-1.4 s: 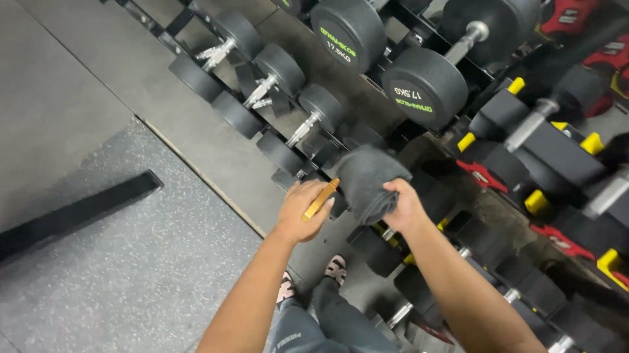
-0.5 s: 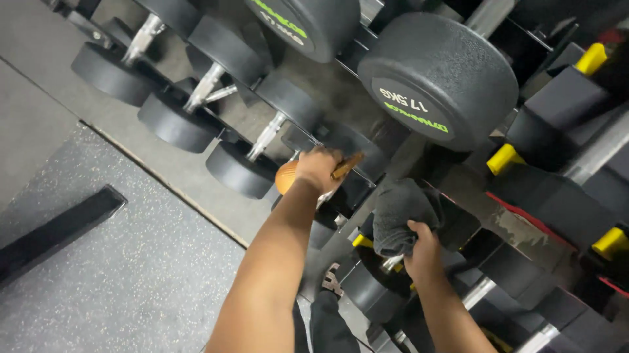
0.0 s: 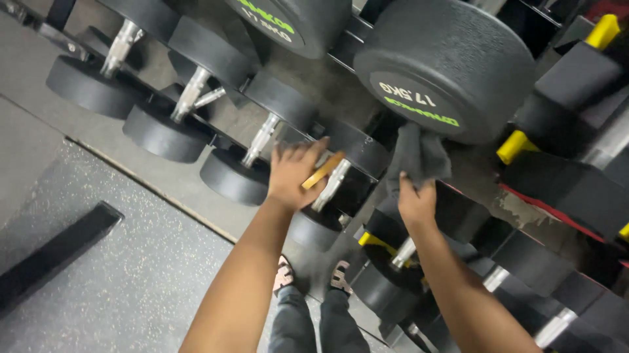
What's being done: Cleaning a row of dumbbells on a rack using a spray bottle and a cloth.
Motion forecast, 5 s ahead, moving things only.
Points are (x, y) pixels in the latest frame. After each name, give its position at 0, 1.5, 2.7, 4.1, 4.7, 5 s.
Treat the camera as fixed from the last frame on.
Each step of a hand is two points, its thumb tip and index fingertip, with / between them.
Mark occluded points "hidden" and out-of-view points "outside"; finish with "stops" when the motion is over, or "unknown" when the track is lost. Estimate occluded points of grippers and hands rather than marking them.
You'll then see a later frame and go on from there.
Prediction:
orange spray bottle: (314, 178) (268, 208) (259, 202) (252, 288) (279, 294) (271, 290)
dark gray cloth: (419, 157) (361, 135) (348, 188) (307, 184) (353, 254) (353, 210)
left hand: (323, 180)/(328, 144) (278, 193)/(263, 159) (272, 192)/(258, 155) (266, 269)/(227, 249) (291, 276)/(259, 254) (285, 275)/(251, 252)
right hand: (404, 174)/(411, 161) (326, 153)/(334, 146) (349, 211)/(358, 201) (280, 210)/(285, 196) (363, 281)/(347, 264) (354, 229)/(352, 208)

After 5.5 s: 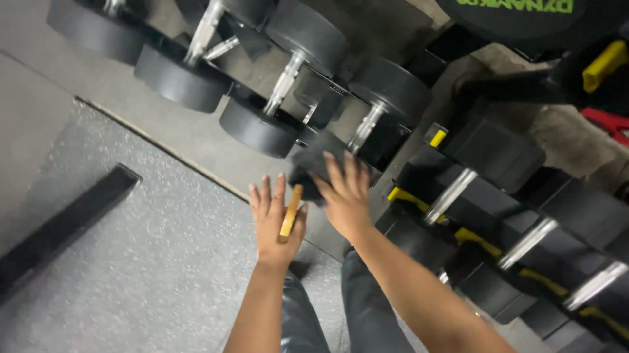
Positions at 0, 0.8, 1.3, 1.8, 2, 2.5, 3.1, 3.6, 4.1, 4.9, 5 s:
orange spray bottle: (289, 219) (305, 212) (304, 218) (304, 225) (304, 225) (306, 223) (306, 227) (306, 218) (321, 220) (313, 217) (315, 215)
dark gray cloth: (319, 165) (371, 202) (379, 150) (369, 163) (347, 158) (348, 144) (373, 153) (343, 167) (402, 157) (368, 158) (361, 168)
left hand: (302, 207)/(280, 175) (321, 203)/(312, 164) (314, 212)/(308, 169) (313, 216)/(303, 172) (315, 217)/(303, 173) (317, 216)/(305, 170) (317, 215)/(306, 173) (317, 209)/(305, 168) (329, 219)/(320, 173) (324, 210)/(315, 165) (326, 208)/(318, 163)
right hand: (328, 196)/(312, 172) (358, 212)/(369, 201) (400, 140)/(393, 137) (367, 166)/(367, 161) (369, 170)/(371, 161) (349, 156)/(340, 142) (391, 153)/(396, 143) (361, 178)/(369, 165) (375, 178)/(378, 165) (366, 173)/(370, 170) (363, 184)/(360, 162)

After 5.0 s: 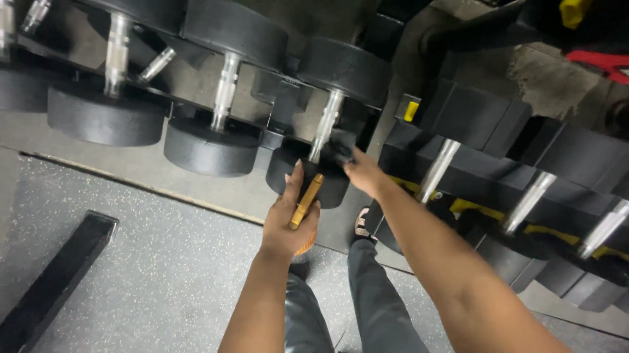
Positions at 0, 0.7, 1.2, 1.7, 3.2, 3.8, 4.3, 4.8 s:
orange spray bottle: (305, 216) (300, 214) (298, 217) (289, 220) (244, 223) (263, 234) (252, 247) (245, 260)
dark gray cloth: (341, 150) (326, 172) (336, 171) (290, 149) (333, 136) (222, 169) (262, 182) (227, 170)
left hand: (314, 206)/(294, 161) (311, 206)/(290, 162) (308, 208)/(282, 161) (302, 219)/(276, 175) (253, 207)/(242, 201) (266, 222)/(232, 213) (257, 234)/(216, 230) (247, 244)/(204, 243)
right hand: (347, 166)/(338, 144) (327, 199)/(323, 171) (352, 190)/(352, 178) (310, 164)/(313, 148) (346, 144)/(342, 131) (255, 182)/(225, 175) (303, 202)/(267, 204) (238, 176)/(228, 162)

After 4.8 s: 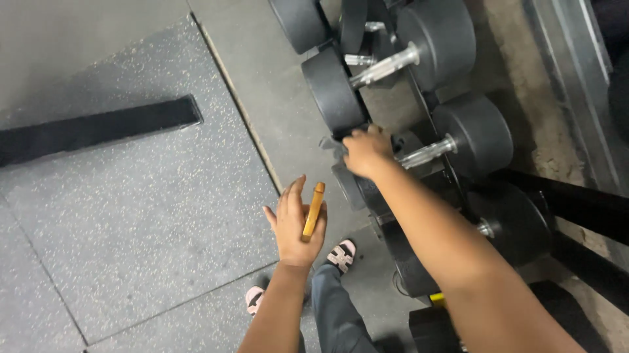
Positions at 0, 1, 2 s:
orange spray bottle: (312, 217) (293, 186) (317, 173)
dark gray cloth: (344, 147) (364, 134) (404, 199)
left hand: (323, 208)/(302, 178) (308, 180)/(299, 146) (326, 171)/(337, 144)
right hand: (347, 158)/(348, 143) (350, 151)/(354, 131) (399, 202)/(405, 202)

